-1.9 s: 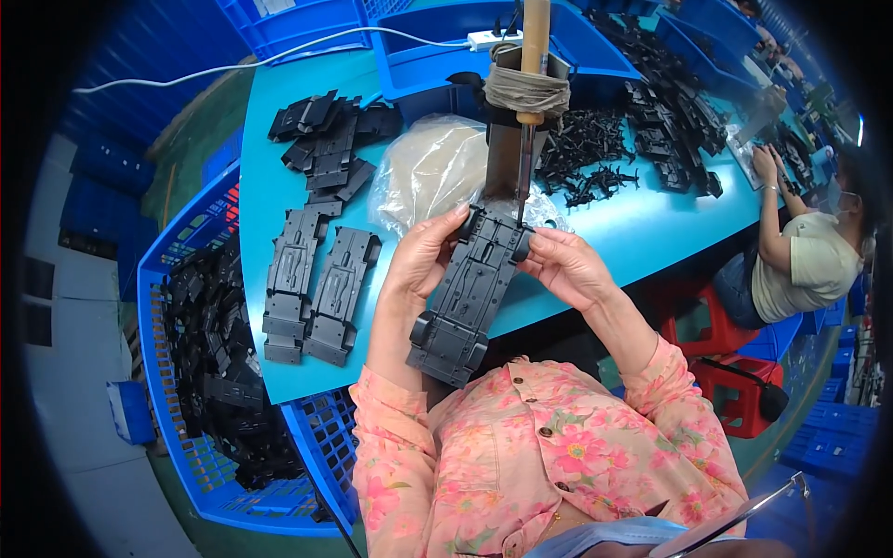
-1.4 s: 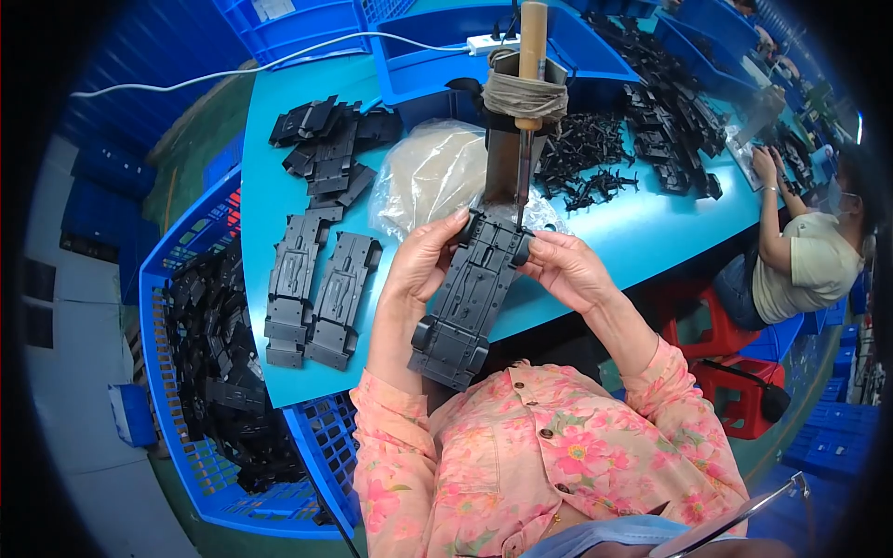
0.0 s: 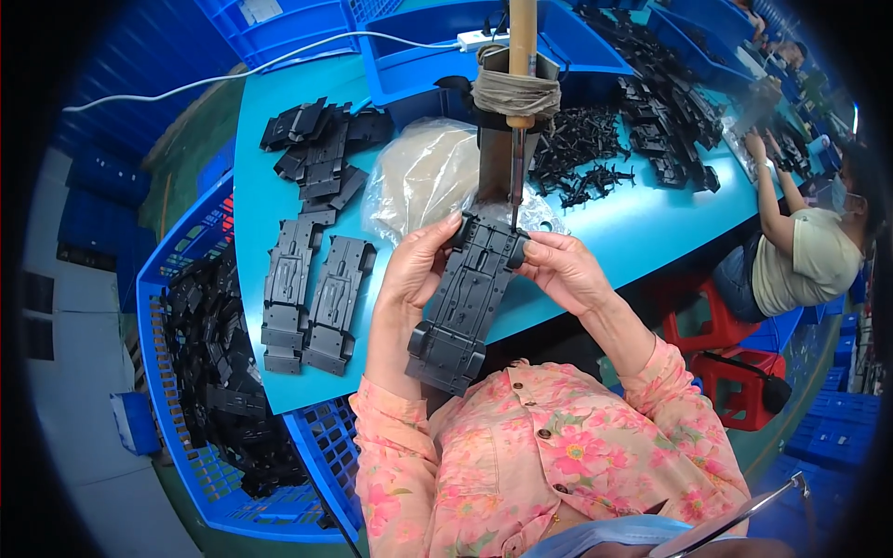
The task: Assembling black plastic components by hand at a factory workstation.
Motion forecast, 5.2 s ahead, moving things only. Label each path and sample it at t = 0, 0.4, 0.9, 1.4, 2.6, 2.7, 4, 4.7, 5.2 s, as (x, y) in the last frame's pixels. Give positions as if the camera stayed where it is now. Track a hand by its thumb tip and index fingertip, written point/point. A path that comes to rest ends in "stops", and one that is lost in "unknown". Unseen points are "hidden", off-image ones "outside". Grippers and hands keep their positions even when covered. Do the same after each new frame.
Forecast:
black plastic toy car chassis: (466, 303) (468, 302) (499, 297) (522, 291) stops
left hand: (452, 214)/(468, 223) (455, 213)/(470, 221) (475, 217)/(484, 233) (491, 207)/(507, 219) stops
right hand: (531, 245)/(508, 235) (535, 244)/(512, 234) (547, 230)/(534, 232) (568, 217)/(555, 222) (579, 211)/(561, 218) (580, 211)/(562, 218) (579, 214)/(561, 218) (573, 218)/(559, 224) (571, 214)/(554, 219)

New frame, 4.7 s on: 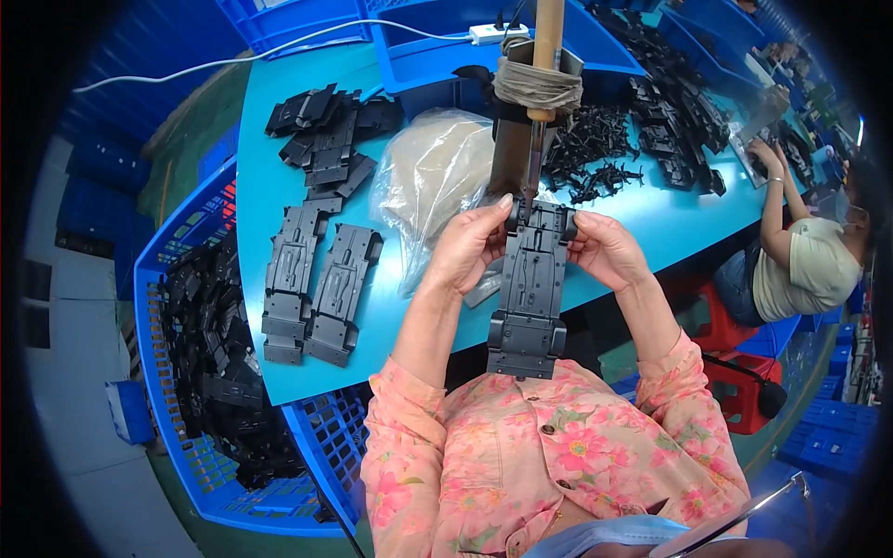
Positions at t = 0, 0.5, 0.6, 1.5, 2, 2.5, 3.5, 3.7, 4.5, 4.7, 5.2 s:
black plastic toy car chassis: (532, 287) (532, 286) (538, 284) (496, 280) (493, 280) (492, 278) (497, 271) (498, 272) (497, 273) (497, 278) (627, 290)
left hand: (504, 197)/(517, 216) (505, 194)/(519, 212) (506, 195)/(520, 213) (470, 193)/(484, 196) (470, 193)/(485, 195) (467, 192)/(485, 194) (468, 189)/(486, 198) (468, 189)/(486, 198) (465, 195)/(484, 200) (469, 197)/(487, 203) (453, 292)/(465, 280)
right hand: (583, 214)/(569, 220) (581, 210)/(564, 215) (584, 209)/(565, 213) (550, 205)/(535, 208) (550, 204)/(534, 208) (549, 203)/(533, 207) (550, 204)/(535, 206) (552, 205)/(535, 206) (548, 208)/(533, 208) (550, 208)/(535, 209) (676, 241)/(658, 229)

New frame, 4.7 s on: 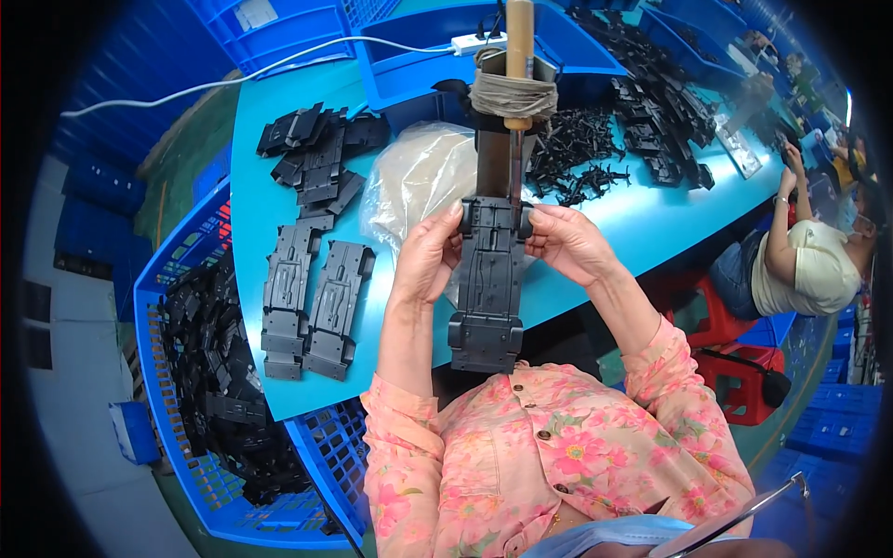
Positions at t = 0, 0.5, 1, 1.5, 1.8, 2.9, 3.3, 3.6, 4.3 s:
black plastic toy car chassis: (490, 285) (620, 289) (658, 148) hidden hidden hidden hidden hidden hidden
black plastic toy car chassis: (338, 308) (338, 308) (338, 308) (347, 282) (345, 311) (460, 317) (474, 314) (475, 318) (525, 349)
small black plastic axle piece: hidden hidden hidden hidden hidden (581, 234) (589, 243) (597, 240) (533, 291)
left hand: (457, 208)/(475, 212) (446, 300)/(458, 289) (354, 313)/(357, 299) (364, 303)/(330, 275) (351, 312)/(315, 280) (422, 307)/(430, 291) (450, 306)/(457, 291) (457, 306)/(463, 294) (523, 325)/(515, 293)
right hand: (537, 214)/(523, 216) (666, 237)/(647, 227) (686, 134)/(673, 126) (642, 224)/(632, 217) (616, 227)/(610, 219) (601, 233)/(603, 228) (603, 248)/(598, 239) (601, 252)/(601, 239) (546, 300)/(543, 286)

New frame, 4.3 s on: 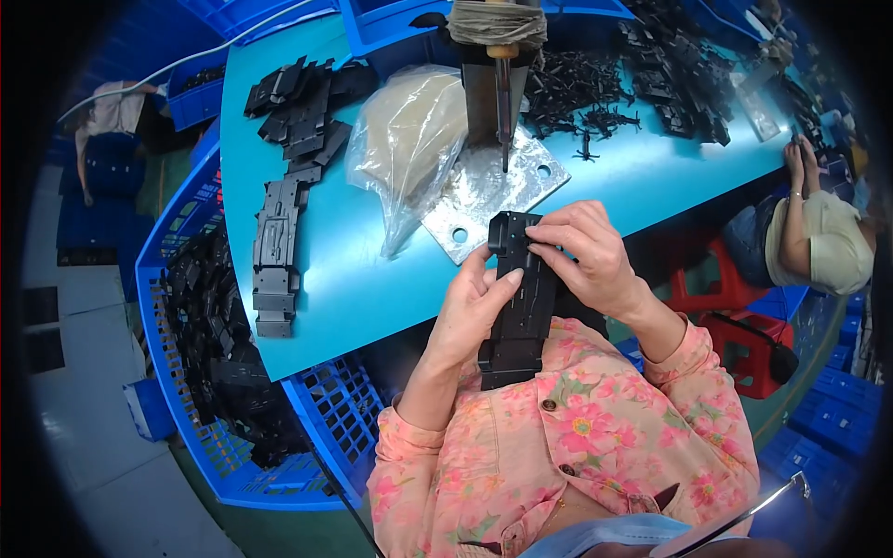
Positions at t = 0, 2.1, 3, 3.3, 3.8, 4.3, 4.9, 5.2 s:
black plastic toy car chassis: (519, 303) (509, 318) (511, 319) (501, 317) stops
small black plastic axle piece: (530, 239) (525, 252) (519, 253) (494, 254) (510, 252) stops
left hand: (519, 276)/(512, 242) (531, 276)/(515, 230) (528, 279)/(511, 239) (504, 261)/(497, 241) (498, 243)/(488, 235) stops
right hand: (544, 249)/(540, 234) (540, 265)/(539, 255) (534, 266)/(537, 258) (533, 266)/(516, 256) (539, 265)/(531, 244) (533, 265)/(530, 250) (533, 264)/(537, 254) (535, 267)/(535, 256)

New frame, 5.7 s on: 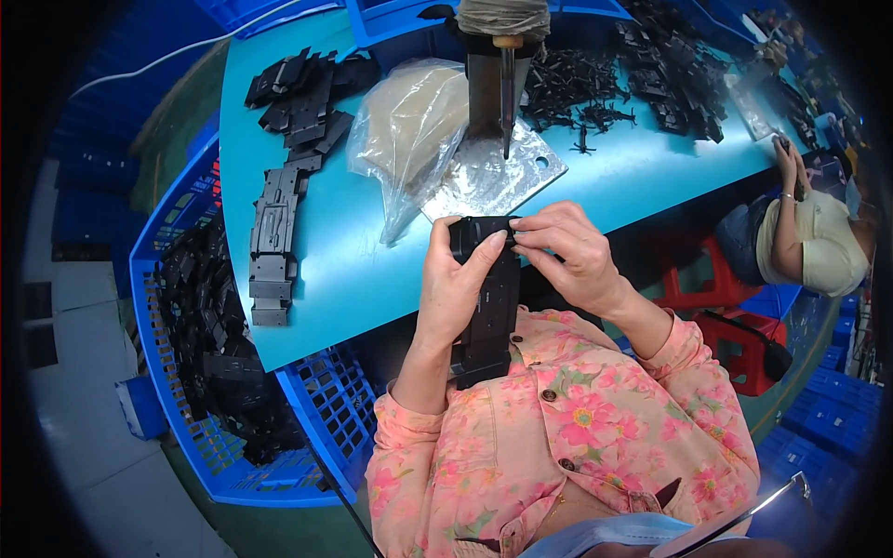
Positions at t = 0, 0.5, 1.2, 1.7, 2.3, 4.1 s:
black plastic toy car chassis: (488, 303) (485, 278) (538, 273) (531, 275) (527, 263) (529, 248)
small black plastic axle piece: (508, 237) (519, 225) (534, 208) (522, 208) (520, 195) (528, 174)
left hand: (499, 235)/(480, 225) (501, 224)/(472, 206) (494, 210)/(486, 192) (487, 209)/(507, 211) (485, 188)/(503, 191) (486, 170)/(507, 173)
right hand: (530, 250)/(527, 237) (524, 263)/(518, 215) (575, 204)/(535, 205) (564, 200)/(534, 201) (558, 186)/(539, 192) (571, 172)/(549, 176)

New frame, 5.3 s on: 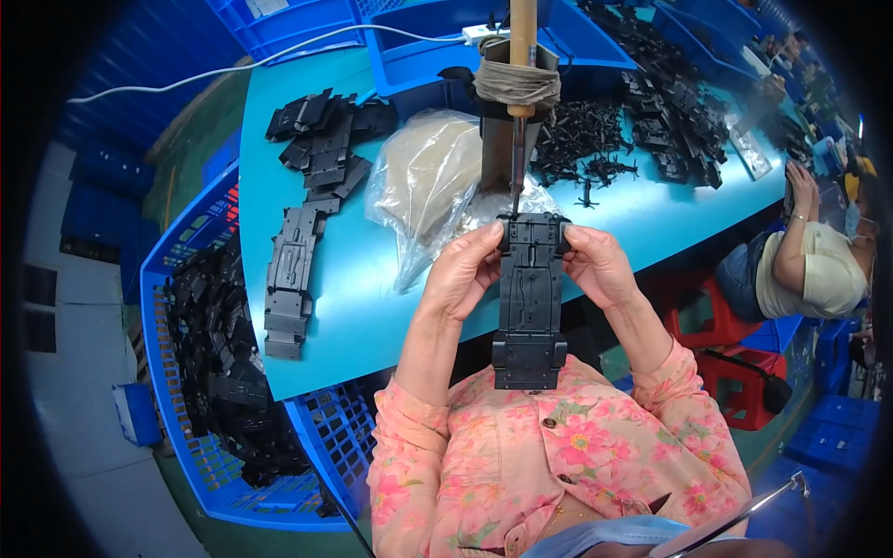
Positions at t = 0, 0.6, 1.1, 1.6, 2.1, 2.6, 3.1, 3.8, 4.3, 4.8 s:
black plastic toy car chassis: (532, 300) (530, 300) (529, 301) (529, 300) (514, 302) (490, 301) (491, 300) (487, 329) (491, 343) (496, 318)
small black plastic axle piece: (534, 230) (534, 230) (534, 231) (534, 230) (521, 235) (495, 233) (497, 231) (489, 266) (492, 287) (496, 251)
left hand: (494, 224)/(514, 229) (494, 225)/(515, 230) (494, 226)/(514, 229) (495, 226)/(514, 229) (486, 231)/(502, 233) (459, 226)/(475, 230) (461, 226)/(476, 230) (451, 267)/(470, 265) (452, 292)/(471, 287) (461, 247)/(479, 249)
right hand: (574, 230)/(552, 232) (575, 232)/(552, 235) (575, 233)/(552, 235) (575, 233)/(552, 236) (559, 238)/(541, 233) (536, 233)/(522, 235) (539, 233)/(527, 238) (529, 267)/(506, 254) (528, 294)/(508, 282) (535, 248)/(515, 252)

